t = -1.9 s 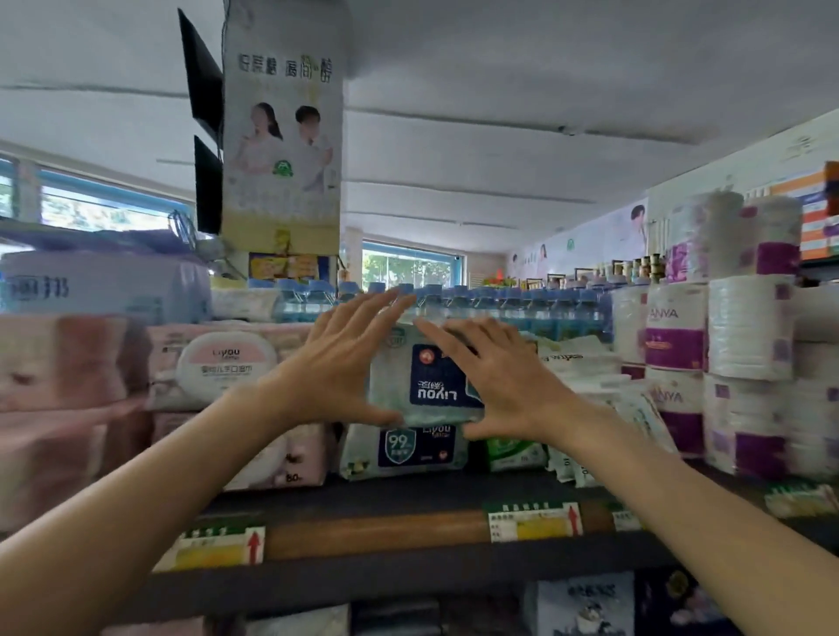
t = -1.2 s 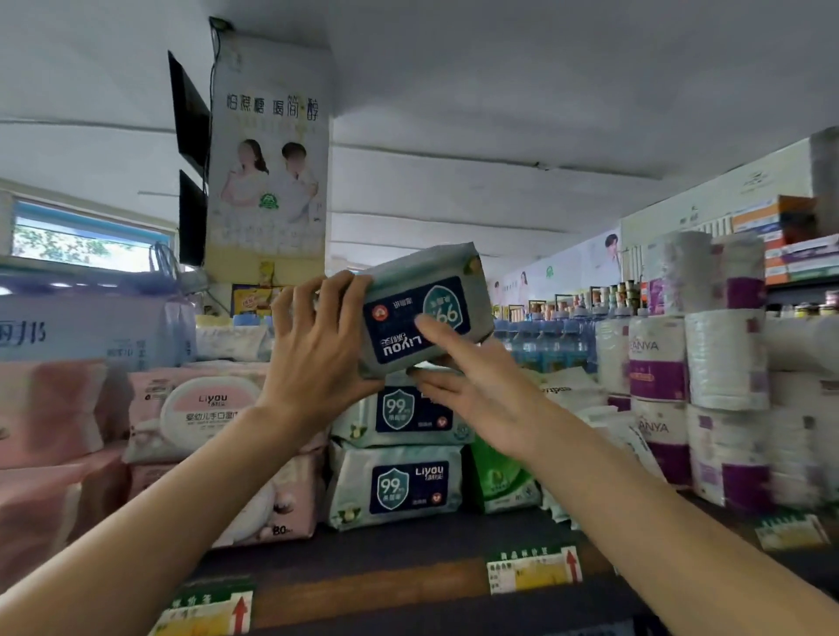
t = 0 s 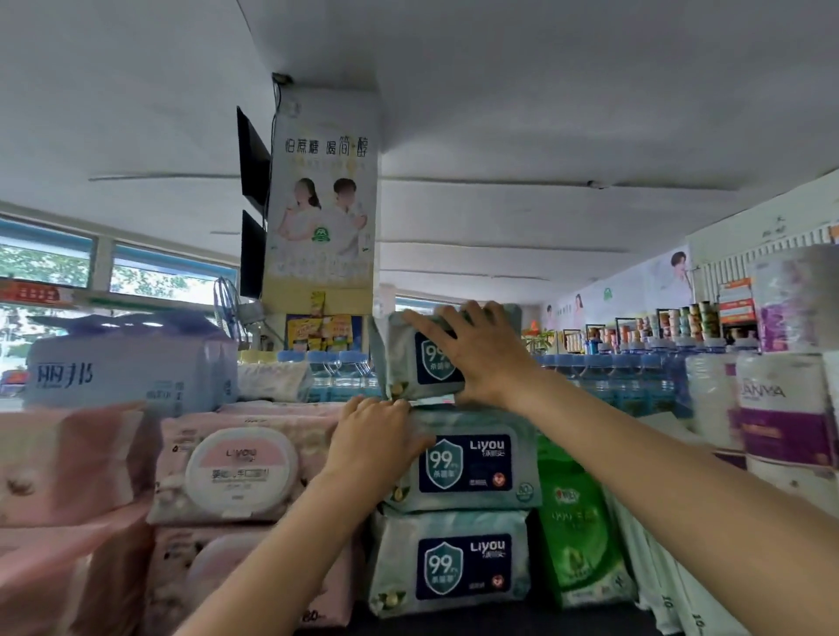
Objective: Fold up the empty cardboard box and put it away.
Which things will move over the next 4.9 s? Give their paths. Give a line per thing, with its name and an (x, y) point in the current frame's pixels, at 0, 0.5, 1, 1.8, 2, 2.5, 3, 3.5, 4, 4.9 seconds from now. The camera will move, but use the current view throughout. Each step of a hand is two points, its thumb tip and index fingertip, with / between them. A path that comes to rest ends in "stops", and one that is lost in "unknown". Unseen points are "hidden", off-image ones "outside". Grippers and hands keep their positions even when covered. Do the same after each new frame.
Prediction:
teal Liyou 99 wipes pack with navy label: (450, 351) (452, 366) (459, 369) hidden hidden hidden hidden hidden hidden hidden
left hand: (439, 425)/(408, 407) (429, 473)/(428, 422) (485, 461)/(479, 412) unknown
right hand: (448, 393)/(408, 300) (459, 403)/(450, 310) (527, 399)/(503, 334) unknown

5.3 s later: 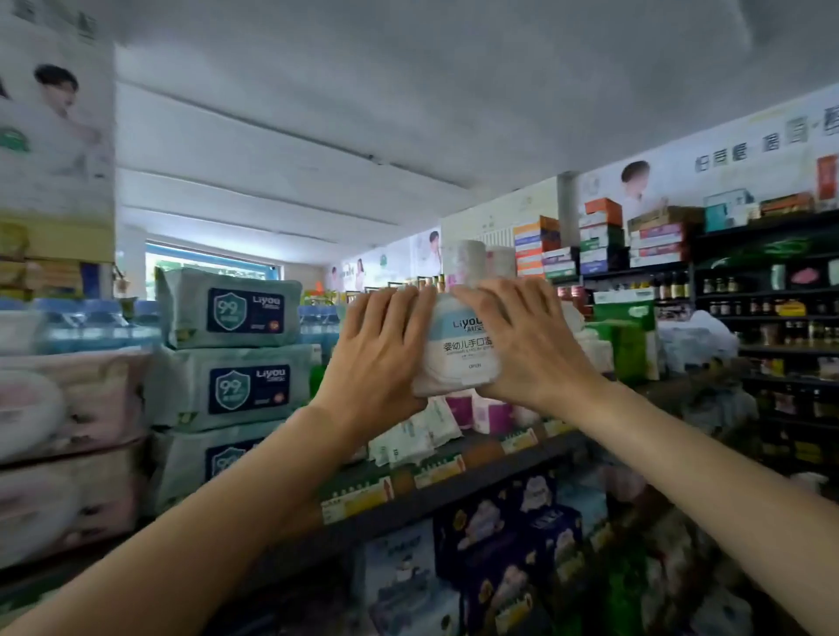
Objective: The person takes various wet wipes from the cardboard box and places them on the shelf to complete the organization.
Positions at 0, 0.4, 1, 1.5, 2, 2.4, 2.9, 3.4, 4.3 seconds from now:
teal Liyou 99 wipes pack with navy label: (229, 308) (229, 308) (229, 308) (229, 308) (229, 308) (238, 308) (246, 255) (254, 387) hidden
pale green baby wipes pack with blue-white oval lid: (455, 344) (367, 326) (276, 429) (258, 474) (265, 469) stops
left hand: (452, 385)/(417, 296) (355, 354)/(320, 286) (249, 483)/(232, 395) (203, 515)/(226, 425) (218, 339)/(191, 300) (229, 327)/(164, 305) (228, 277)/(170, 248) (231, 416)/(164, 375) outside
right hand: (462, 379)/(460, 284) (381, 368)/(376, 274) (297, 477)/(287, 387) (271, 488)/(244, 427) (284, 313)/(301, 276) (249, 320)/(285, 295) (272, 266)/(309, 218) (278, 395)/(315, 355) outside

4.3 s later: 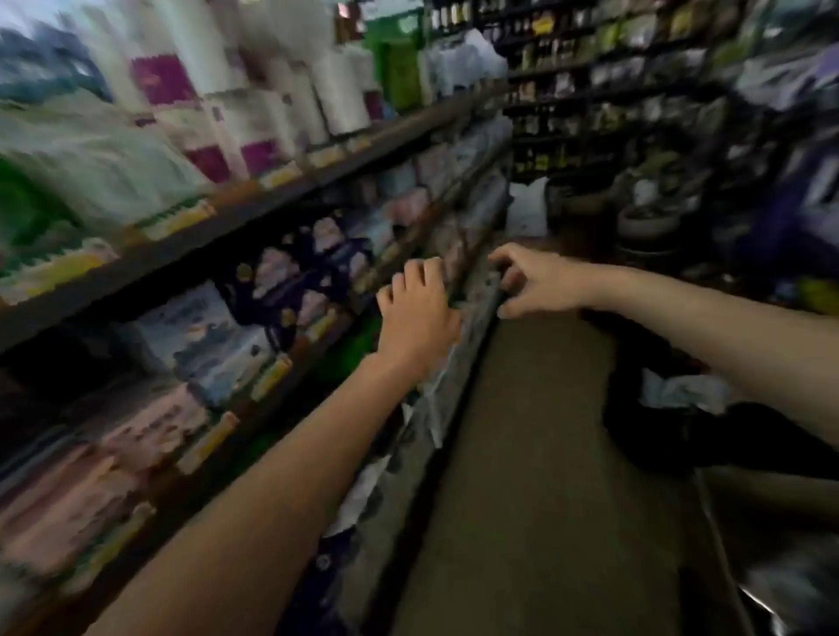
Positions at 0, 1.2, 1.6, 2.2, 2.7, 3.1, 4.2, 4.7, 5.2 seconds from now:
pink baby wipes pack with oval lid: hidden outside outside (783, 338) outside hidden hidden outside outside
silver and navy kitchen wipes pack: hidden (803, 590) (804, 586) (817, 605) stops
left hand: (452, 301)/(434, 259) outside outside (774, 346)/(739, 332) outside outside unknown
right hand: (490, 312)/(487, 258) outside outside (780, 262)/(785, 235) (361, 130)/outside outside unknown

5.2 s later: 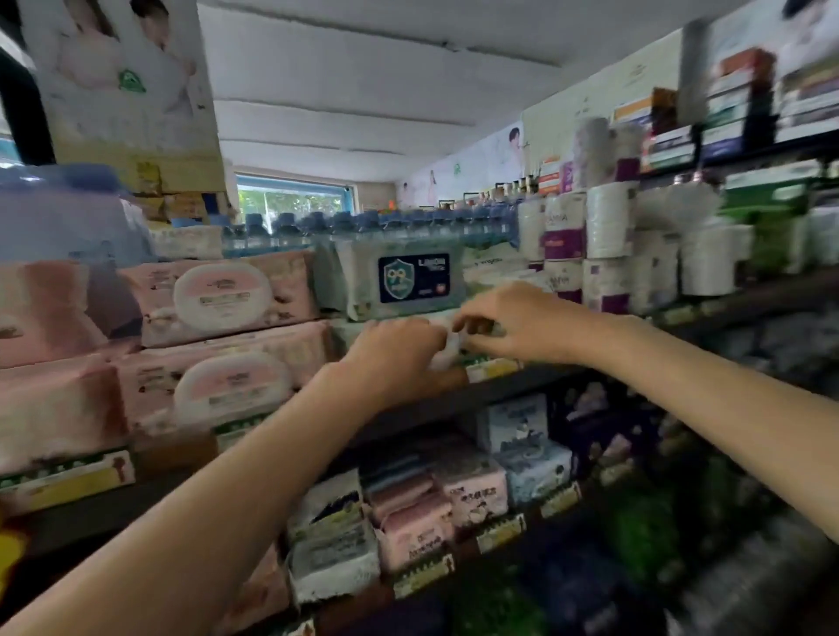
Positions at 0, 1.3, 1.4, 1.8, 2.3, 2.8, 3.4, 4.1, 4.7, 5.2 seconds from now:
pink baby wipes pack with white back: hidden hidden hidden hidden hidden outside (624, 110) (428, 166) (243, 214) (218, 299)

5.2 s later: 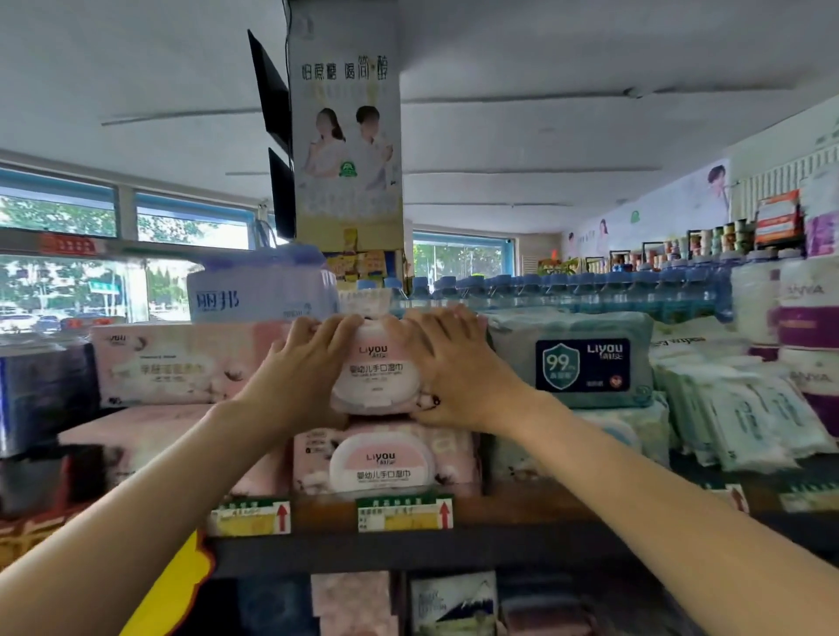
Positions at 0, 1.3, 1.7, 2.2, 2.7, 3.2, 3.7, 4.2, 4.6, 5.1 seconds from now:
pink baby wipes pack with white back: (376, 367) hidden hidden hidden hidden hidden hidden hidden (449, 368) (449, 368)
small green wipes pouch: hidden hidden hidden hidden hidden hidden hidden hidden outside (694, 398)
small blue-white wipes pack with yellow heart: hidden hidden hidden hidden hidden hidden hidden outside (831, 446) (661, 321)

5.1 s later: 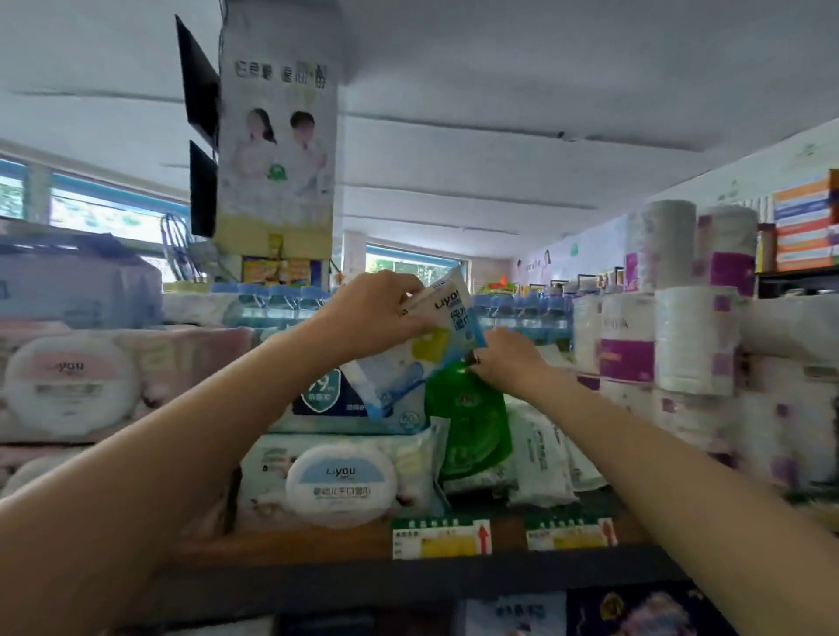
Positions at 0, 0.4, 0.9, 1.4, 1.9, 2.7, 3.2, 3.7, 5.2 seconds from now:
small green wipes pouch: (468, 426) (466, 436) (489, 424) (489, 424) (489, 424) hidden hidden hidden hidden
small blue-white wipes pack with yellow heart: (417, 344) (427, 370) (586, 371) (601, 435) (612, 465) hidden hidden hidden hidden
left hand: (436, 313)/(428, 299) (452, 341)/(448, 326) (517, 362)/(516, 329) (539, 449)/(568, 431) (568, 440)/(587, 413) unknown
right hand: (469, 355)/(473, 352) (460, 339)/(466, 348) (572, 359)/(568, 346) (588, 413)/(572, 386) (620, 441)/(608, 408) unknown

